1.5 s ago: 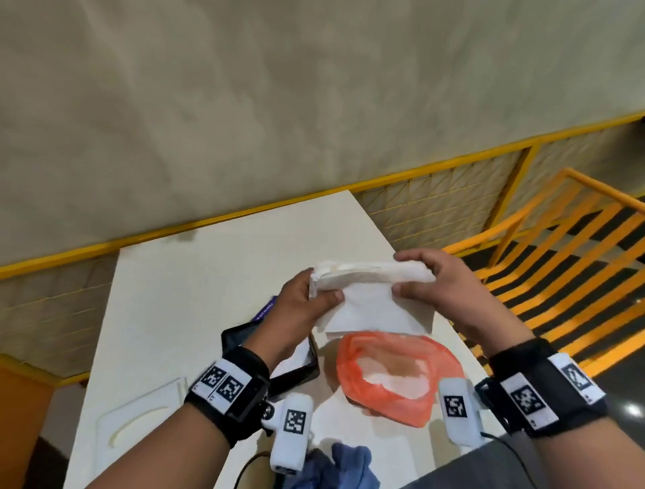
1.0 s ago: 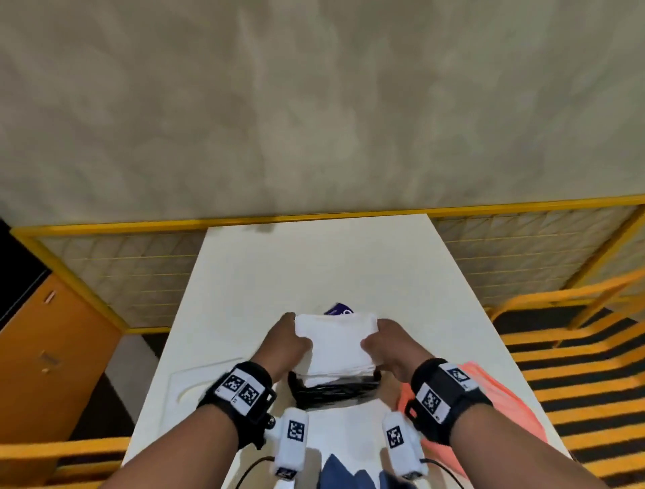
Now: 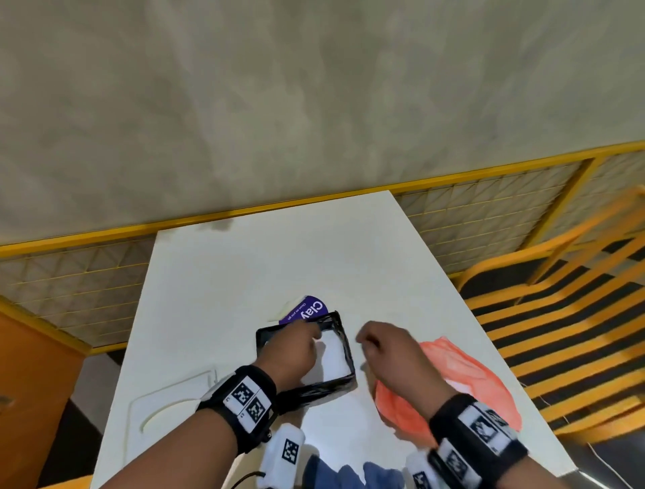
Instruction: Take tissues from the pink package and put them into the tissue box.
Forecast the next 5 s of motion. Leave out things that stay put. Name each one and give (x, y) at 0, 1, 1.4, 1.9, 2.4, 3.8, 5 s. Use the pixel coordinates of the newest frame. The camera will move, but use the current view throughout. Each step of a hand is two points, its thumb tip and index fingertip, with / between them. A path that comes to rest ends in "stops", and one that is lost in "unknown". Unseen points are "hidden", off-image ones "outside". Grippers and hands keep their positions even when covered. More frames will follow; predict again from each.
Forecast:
stack of white tissues: (329, 361) (308, 359) (308, 359) hidden hidden hidden hidden
stack of white tissues: hidden (434, 396) (446, 392) (359, 333) (301, 358) (293, 352) (293, 352)
stack of white tissues: hidden hidden hidden hidden hidden (434, 397) (420, 338)
pink plastic package: (453, 391) (465, 411) (470, 410) (442, 418) (442, 418) (458, 415) (450, 390)
left hand: (308, 339)/(317, 337) (409, 394)/(424, 371) (416, 391)/(418, 379) (330, 333)/(338, 321) (265, 353)/(263, 323) (405, 398)/(420, 364) (390, 338)/(395, 327)
right hand: (368, 345)/(355, 344) (456, 400)/(443, 379) (471, 399)/(467, 393) (394, 342)/(386, 324) (333, 341)/(326, 331) (441, 406)/(434, 362) (445, 335)/(443, 312)

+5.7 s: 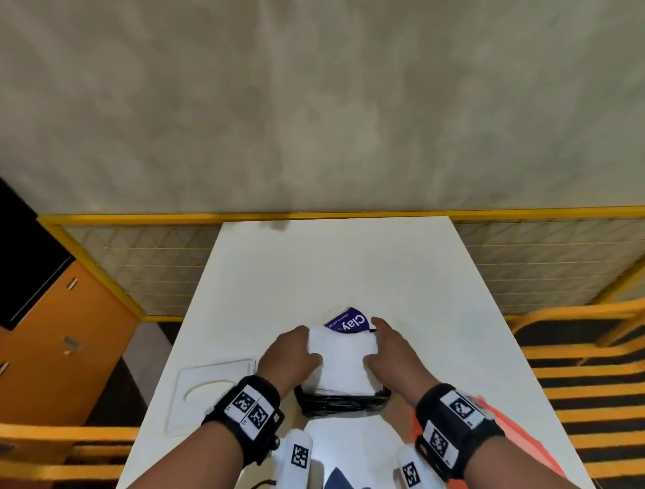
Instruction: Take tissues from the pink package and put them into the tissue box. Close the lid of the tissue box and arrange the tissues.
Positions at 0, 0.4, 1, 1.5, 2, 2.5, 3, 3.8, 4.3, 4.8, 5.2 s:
stack of white tissues: (343, 361) (339, 368) (338, 371) (337, 354) (337, 354) (337, 354) (337, 354) (337, 354) (337, 354) (337, 354) (335, 348)
black tissue box: (343, 379) (343, 379) (343, 379) (343, 379) (343, 379) (343, 379) (343, 379) (343, 381) (346, 368) (349, 365) (348, 361)
white lid with oval slot: (210, 393) (210, 393) (210, 393) (224, 393) (223, 388) (309, 346) (343, 360) (347, 353) stops
left hand: (316, 354)/(311, 347) (307, 371)/(318, 357) (317, 379)/(325, 360) (221, 391)/(210, 371) (193, 393)/(166, 382) (256, 341)/(253, 335) (308, 359)/(299, 345) (313, 359)/(312, 346) (314, 354)/(309, 347) (325, 360)/(302, 328) (324, 360)/(301, 328)
right hand: (372, 356)/(365, 320) (369, 375)/(354, 364) (372, 381)/(356, 370) (249, 386)/(250, 373) (225, 393)/(240, 370) (341, 357)/(337, 332) (383, 378)/(381, 348) (388, 372)/(381, 348) (385, 358)/(383, 340) (348, 339)/(342, 340) (351, 348)/(342, 346)

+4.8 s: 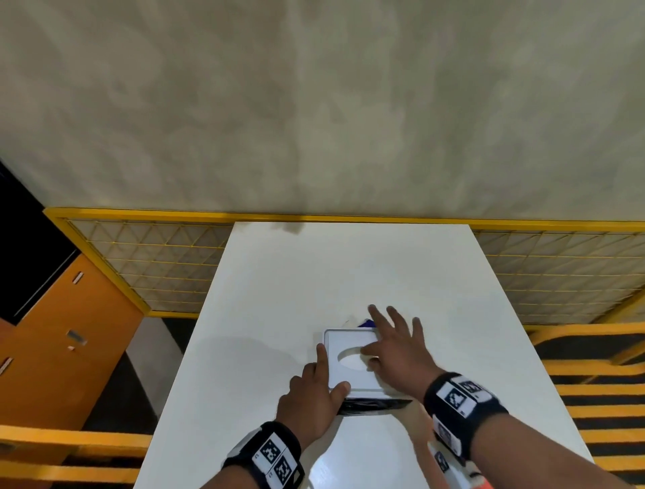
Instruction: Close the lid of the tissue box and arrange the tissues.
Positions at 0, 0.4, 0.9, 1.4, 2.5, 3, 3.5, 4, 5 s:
stack of white tissues: (353, 361) (354, 360) (355, 359) (349, 349) (353, 354) (358, 354) (366, 355) (368, 324) (366, 318)
black tissue box: (371, 385) (370, 381) (368, 384) (367, 384) (368, 383) (368, 384) (367, 382) (369, 351) (367, 346)
white lid with oval slot: (363, 362) (363, 362) (364, 361) (364, 362) (365, 361) (366, 362) (367, 360) (368, 329) (367, 325)
left hand: (347, 381)/(321, 344) (346, 380)/(320, 343) (344, 380)/(319, 344) (345, 381)/(319, 344) (345, 380)/(319, 343) (345, 379)/(318, 343) (335, 372)/(335, 359) (339, 339)/(343, 331) (322, 336)/(308, 318)
right hand: (371, 358)/(364, 358) (373, 367)/(362, 363) (365, 347)/(358, 349) (372, 331)/(368, 316) (372, 353)/(368, 360) (359, 349)/(365, 338) (406, 368)/(406, 365) (410, 340)/(403, 347) (427, 338)/(427, 326)

